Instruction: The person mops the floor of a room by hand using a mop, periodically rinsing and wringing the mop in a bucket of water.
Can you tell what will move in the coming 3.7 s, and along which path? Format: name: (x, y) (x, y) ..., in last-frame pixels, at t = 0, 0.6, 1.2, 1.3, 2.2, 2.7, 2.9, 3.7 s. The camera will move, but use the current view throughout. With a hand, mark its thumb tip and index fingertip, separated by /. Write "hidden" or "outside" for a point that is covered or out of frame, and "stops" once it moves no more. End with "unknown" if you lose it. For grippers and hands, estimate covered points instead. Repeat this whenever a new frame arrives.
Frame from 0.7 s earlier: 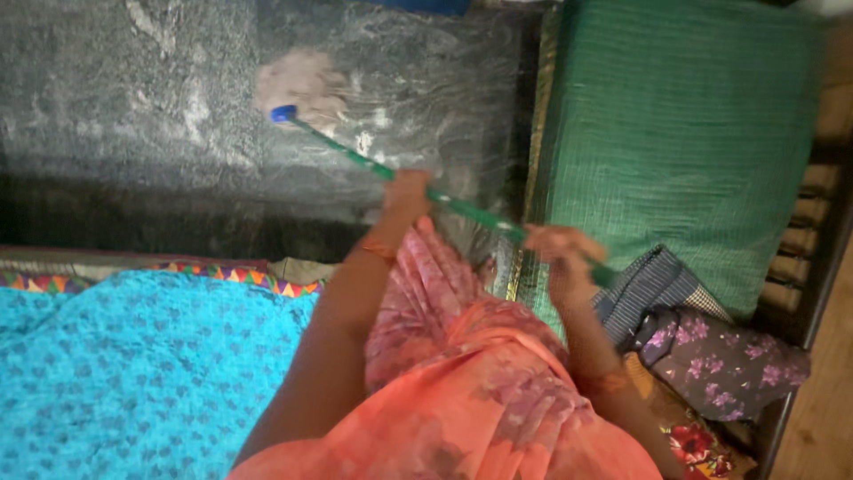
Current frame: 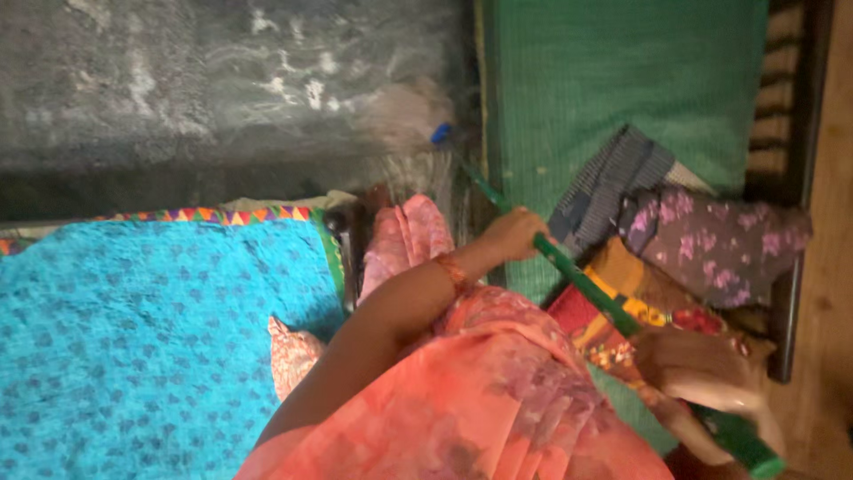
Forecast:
mop with green handle: (544, 247) (482, 296) (502, 424) (526, 475) outside outside outside outside
left hand: (540, 247)/(543, 242) (471, 295)/(476, 283) (485, 381)/(489, 376) (509, 428)/(515, 423) (510, 476)/(506, 464) outside outside outside
right hand: (638, 393)/(664, 402) (599, 429)/(590, 438) outside outside outside outside outside outside

